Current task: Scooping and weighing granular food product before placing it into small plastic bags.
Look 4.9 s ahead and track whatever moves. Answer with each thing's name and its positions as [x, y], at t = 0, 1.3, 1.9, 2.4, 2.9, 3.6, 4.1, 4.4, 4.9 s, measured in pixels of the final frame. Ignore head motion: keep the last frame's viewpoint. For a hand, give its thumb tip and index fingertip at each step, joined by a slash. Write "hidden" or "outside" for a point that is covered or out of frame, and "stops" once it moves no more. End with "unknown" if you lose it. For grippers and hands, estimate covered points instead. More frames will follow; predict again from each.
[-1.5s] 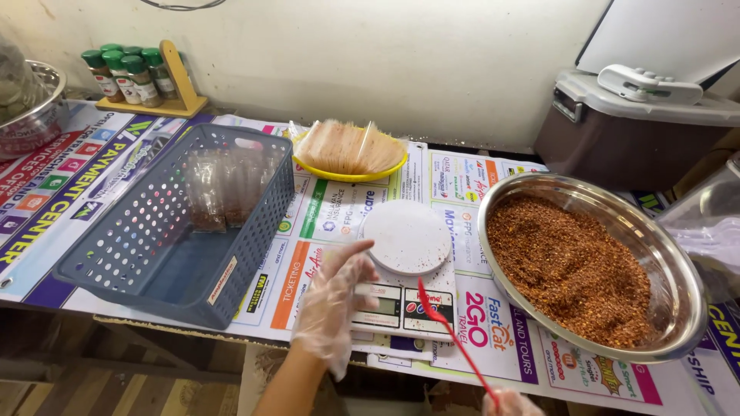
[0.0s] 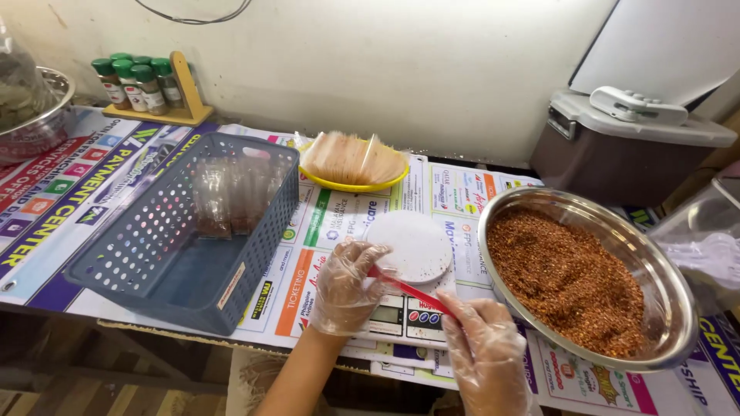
red plastic spoon: [416, 294] [496, 305] [481, 327] [438, 307] [520, 306] [440, 257] [456, 267] [632, 335] [554, 278]
small clear plastic bag: [377, 270] [372, 274] [376, 277] [374, 285] [374, 271] [371, 256] stops
left hand: [388, 267]/[387, 246] [400, 274]/[382, 258] [402, 277]/[383, 261] [401, 281]/[390, 268] [394, 270]/[378, 257] [379, 260]/[365, 253] stops
right hand: [446, 323]/[444, 291] [576, 355]/[550, 330] [552, 397]/[521, 351] [483, 317]/[467, 312] [595, 357]/[566, 338] [486, 299]/[469, 276] [503, 311]/[480, 293] [682, 382]/[666, 364] [565, 312]/[565, 295]

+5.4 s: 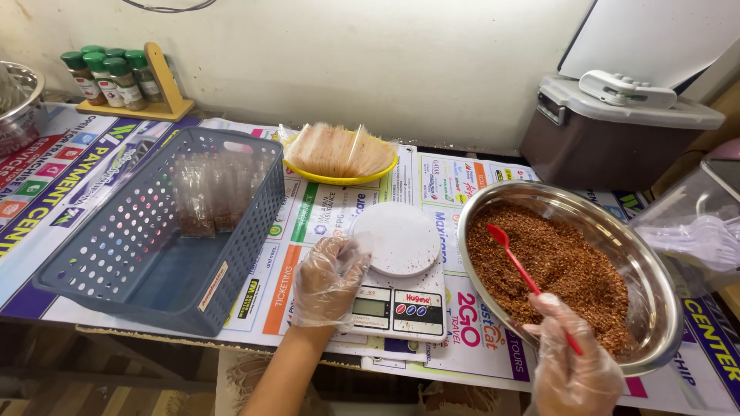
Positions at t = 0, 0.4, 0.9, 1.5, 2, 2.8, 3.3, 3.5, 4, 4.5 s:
red plastic spoon: [530, 282] [486, 312] [416, 311] [611, 293] [618, 286] [424, 304] [421, 314] [400, 308] [575, 283] [567, 308]
small clear plastic bag: [358, 247] [360, 253] [367, 276] [364, 271] [361, 270] [362, 274] [364, 277] [366, 277] [365, 272] [362, 269]
left hand: [365, 255]/[353, 246] [371, 255]/[356, 245] [391, 273]/[375, 262] [383, 262]/[368, 256] [384, 265]/[365, 253] [384, 271]/[370, 256] [390, 277]/[371, 261] [387, 271]/[369, 261] [385, 270]/[366, 257] [374, 282]/[373, 256]
right hand: [534, 315]/[542, 304] [550, 376]/[527, 336] [449, 335]/[434, 316] [669, 326]/[647, 320] [648, 323]/[637, 299] [462, 336]/[458, 317] [460, 339]/[451, 327] [421, 328]/[410, 313] [650, 337]/[623, 312] [608, 324]/[593, 308]

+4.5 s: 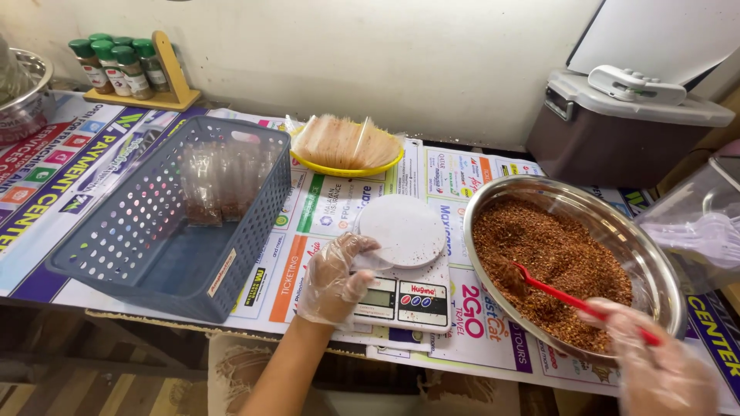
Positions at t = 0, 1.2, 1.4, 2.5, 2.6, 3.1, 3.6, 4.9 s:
red plastic spoon: [572, 302] [623, 334] [566, 319] [609, 296] [666, 312] [608, 293] [648, 253] [571, 288]
left hand: [382, 271]/[382, 246] [360, 263]/[373, 248] [365, 262]/[377, 254] [370, 260]/[376, 250] [371, 261]/[377, 250] [371, 262]/[378, 252] [370, 260]/[374, 249] [365, 260]/[372, 249]
right hand: [613, 318]/[598, 302] [668, 333]/[662, 339] [593, 314]/[592, 317] [653, 301]/[641, 294] [713, 311]/[694, 313] [637, 293]/[624, 289] [692, 249]/[677, 251] [604, 289]/[584, 284]

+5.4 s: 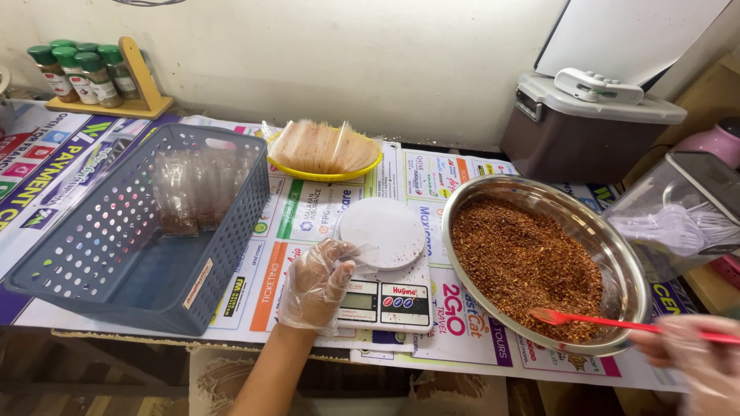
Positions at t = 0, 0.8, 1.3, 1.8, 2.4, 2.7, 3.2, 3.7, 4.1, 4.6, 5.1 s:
red plastic spoon: [630, 326] [592, 292] [563, 281] [609, 286] [627, 280] [625, 303] [598, 279] [625, 280] [607, 272] [658, 264] [562, 260]
small clear plastic bag: [356, 254] [360, 257] [356, 257] [362, 256] [358, 255] [361, 256] [376, 253] [499, 247] [522, 256] [490, 223] [391, 240]
left hand: [349, 262]/[355, 252] [354, 263]/[358, 253] [353, 264]/[360, 255] [357, 265]/[358, 255] [351, 267]/[361, 257] [352, 267]/[358, 252] [370, 258]/[382, 254] [503, 245]/[473, 247] [529, 255]/[495, 251] [481, 218]/[489, 240] [371, 201]/[428, 219]
right hand: [669, 314]/[656, 321] [633, 276]/[612, 284] [599, 280]/[582, 280] [646, 293]/[628, 286] [693, 284]/[670, 287] [666, 295]/[643, 300] [658, 281]/[631, 283] [700, 293]/[668, 288] [670, 275]/[638, 272] outside/[711, 288] [581, 276]/[573, 265]

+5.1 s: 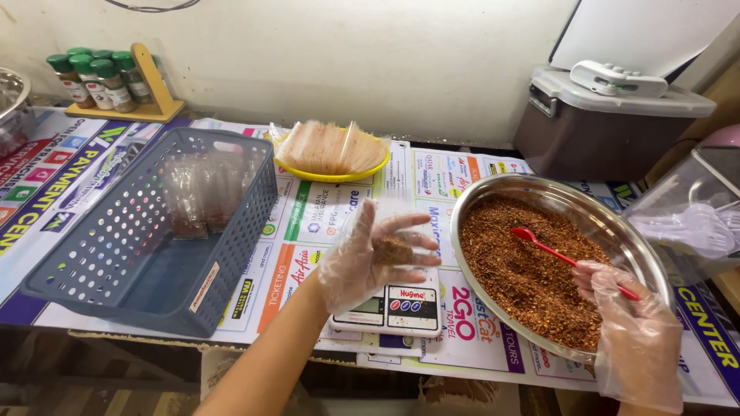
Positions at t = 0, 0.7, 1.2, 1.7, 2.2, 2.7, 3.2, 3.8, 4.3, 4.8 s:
red plastic spoon: [571, 262] [571, 267] [569, 268] [570, 269] [568, 268] [568, 267] [569, 268] [615, 260] [459, 218] [426, 214]
small clear plastic bag: [391, 243] [387, 229] [382, 227] [360, 210] [359, 216] [378, 231] [378, 228] [381, 230] [383, 239] [378, 235]
left hand: [370, 203]/[430, 221] [402, 217]/[411, 206] [391, 222]/[398, 206] [363, 197]/[377, 187] [344, 193]/[383, 192] [382, 217]/[376, 215] [382, 250]/[380, 219] [386, 254]/[381, 232] [387, 257]/[383, 242] [385, 251]/[379, 240]
right hand: [591, 280]/[583, 268] [596, 281]/[581, 274] [597, 278]/[579, 272] [596, 278]/[578, 271] [597, 277]/[579, 271] [594, 279]/[578, 270] [591, 279]/[580, 269] [690, 283]/[660, 267] [492, 219]/[473, 211] [455, 185]/[443, 192]

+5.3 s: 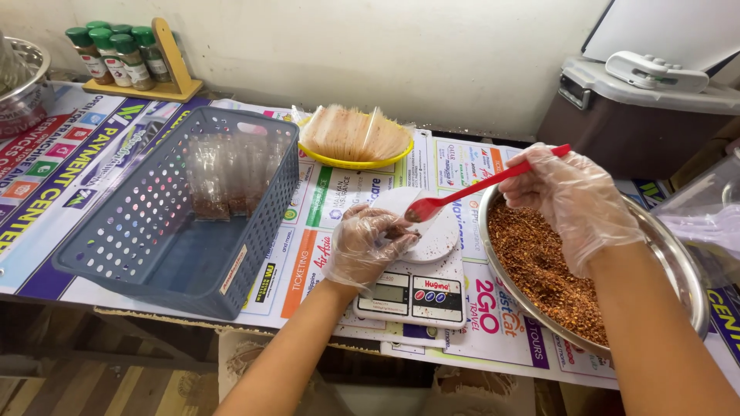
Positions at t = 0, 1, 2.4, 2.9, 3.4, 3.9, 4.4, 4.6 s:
red plastic spoon: [486, 184] [633, 219] [605, 256] stops
small clear plastic bag: [405, 226] [408, 221] [426, 219] [421, 220] [407, 220] [197, 185] [202, 200] hidden
left hand: [415, 240]/[407, 231] [411, 237]/[405, 207] [427, 213]/[424, 211] [418, 219]/[415, 211] [398, 214]/[395, 214] [175, 180]/[194, 184] [177, 196]/[178, 187] [195, 232]/[192, 217]
right hand: [528, 149]/[511, 167] [733, 238]/[694, 236] [650, 266]/[637, 268] [648, 267]/[635, 268] [648, 267]/[639, 268] [642, 268]/[621, 264] stops

